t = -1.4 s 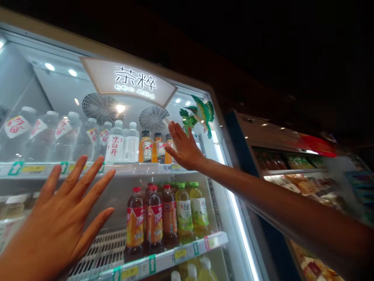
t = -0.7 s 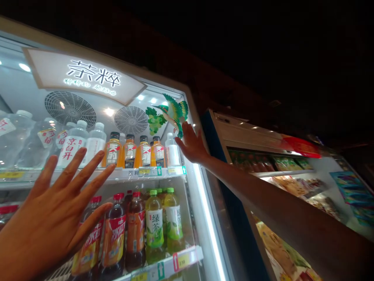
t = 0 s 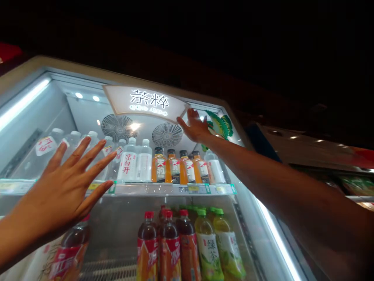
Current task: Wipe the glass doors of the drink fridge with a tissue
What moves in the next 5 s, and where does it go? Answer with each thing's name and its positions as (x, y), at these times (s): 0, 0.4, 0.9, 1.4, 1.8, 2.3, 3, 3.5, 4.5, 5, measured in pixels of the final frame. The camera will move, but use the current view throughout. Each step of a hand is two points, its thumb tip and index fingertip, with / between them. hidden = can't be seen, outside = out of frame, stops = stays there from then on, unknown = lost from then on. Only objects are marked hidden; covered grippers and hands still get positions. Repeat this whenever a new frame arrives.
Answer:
white tissue: (194, 119) (120, 115) outside outside outside outside outside hidden hidden outside
left hand: (102, 179)/(117, 155) (17, 180)/(38, 150) outside unknown
right hand: (171, 120)/(181, 108) (94, 131)/(110, 107) outside outside outside outside unknown

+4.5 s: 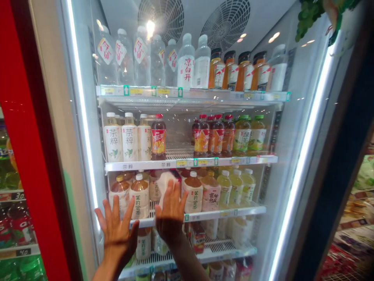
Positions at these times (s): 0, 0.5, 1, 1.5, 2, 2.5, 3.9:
white tissue: (168, 188) (261, 181) (309, 171) (312, 163) (266, 175) (191, 205) (84, 139)
left hand: (132, 219)/(129, 203) (186, 209)/(194, 194) (248, 206)/(267, 191) (251, 198)/(274, 183) (223, 198)/(238, 183) (176, 195)/(180, 177) (108, 198)/(102, 180)
right hand: (160, 206)/(170, 191) (238, 198)/(256, 183) (289, 189)/(309, 174) (288, 183)/(308, 163) (261, 198)/(269, 169) (202, 232)/(190, 203) (95, 190)/(81, 151)

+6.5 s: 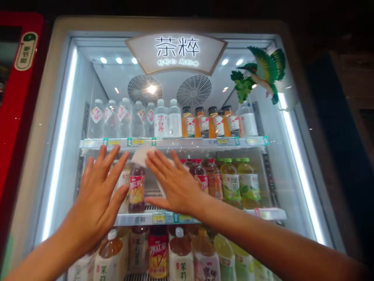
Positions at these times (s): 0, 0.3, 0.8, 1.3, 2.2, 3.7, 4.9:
white tissue: (151, 162) (119, 160) (132, 164) (207, 181) (292, 212) (116, 248) (178, 209)
left hand: (123, 179)/(124, 152) (108, 170)/(104, 143) (107, 201)/(100, 172) (175, 267)/(167, 233) (206, 263)/(206, 240) outside/(76, 272) (136, 270)/(137, 247)
right hand: (142, 193)/(146, 153) (107, 182)/(112, 146) (118, 194)/(128, 159) (182, 226)/(203, 199) (259, 248)/(285, 227) outside/(109, 262) (165, 270)/(172, 223)

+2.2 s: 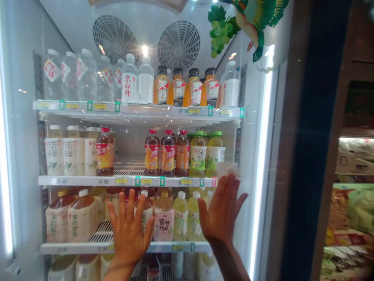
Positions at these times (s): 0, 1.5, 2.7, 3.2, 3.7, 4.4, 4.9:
white tissue: (227, 176) (74, 200) (128, 171) (203, 186) (236, 190) (241, 155) (226, 174)
left hand: (148, 212)/(144, 195) (43, 233)/(30, 214) (87, 215)/(78, 198) (155, 210)/(161, 194) (168, 208)/(176, 192) (166, 208)/(174, 192) (175, 214)/(173, 192)
right hand: (192, 203)/(216, 187) (59, 240)/(64, 209) (107, 216)/(117, 182) (181, 211)/(203, 188) (209, 217)/(232, 194) (222, 175)/(230, 155) (221, 184)/(211, 176)

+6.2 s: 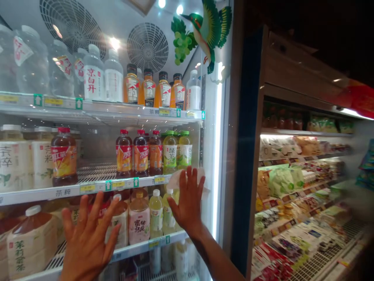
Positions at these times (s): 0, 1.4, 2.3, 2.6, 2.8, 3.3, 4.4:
white tissue: (187, 182) (18, 176) (130, 193) (172, 183) (196, 173) (183, 183) outside
left hand: (123, 224)/(118, 201) outside (77, 220)/(68, 189) (124, 211)/(121, 185) (136, 206)/(140, 183) (139, 207)/(137, 181) outside
right hand: (161, 203)/(175, 176) outside (114, 218)/(119, 182) (157, 202)/(172, 171) (174, 197)/(190, 168) (172, 203)/(181, 168) outside

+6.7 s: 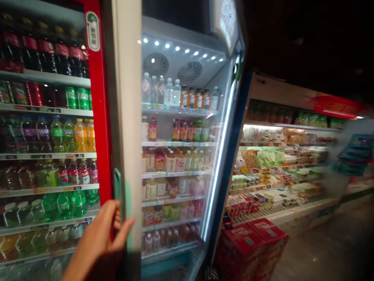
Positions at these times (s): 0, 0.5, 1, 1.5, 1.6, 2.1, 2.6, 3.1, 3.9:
white tissue: hidden hidden (352, 185) (339, 152) outside (315, 92) outside (306, 113) (261, 103)

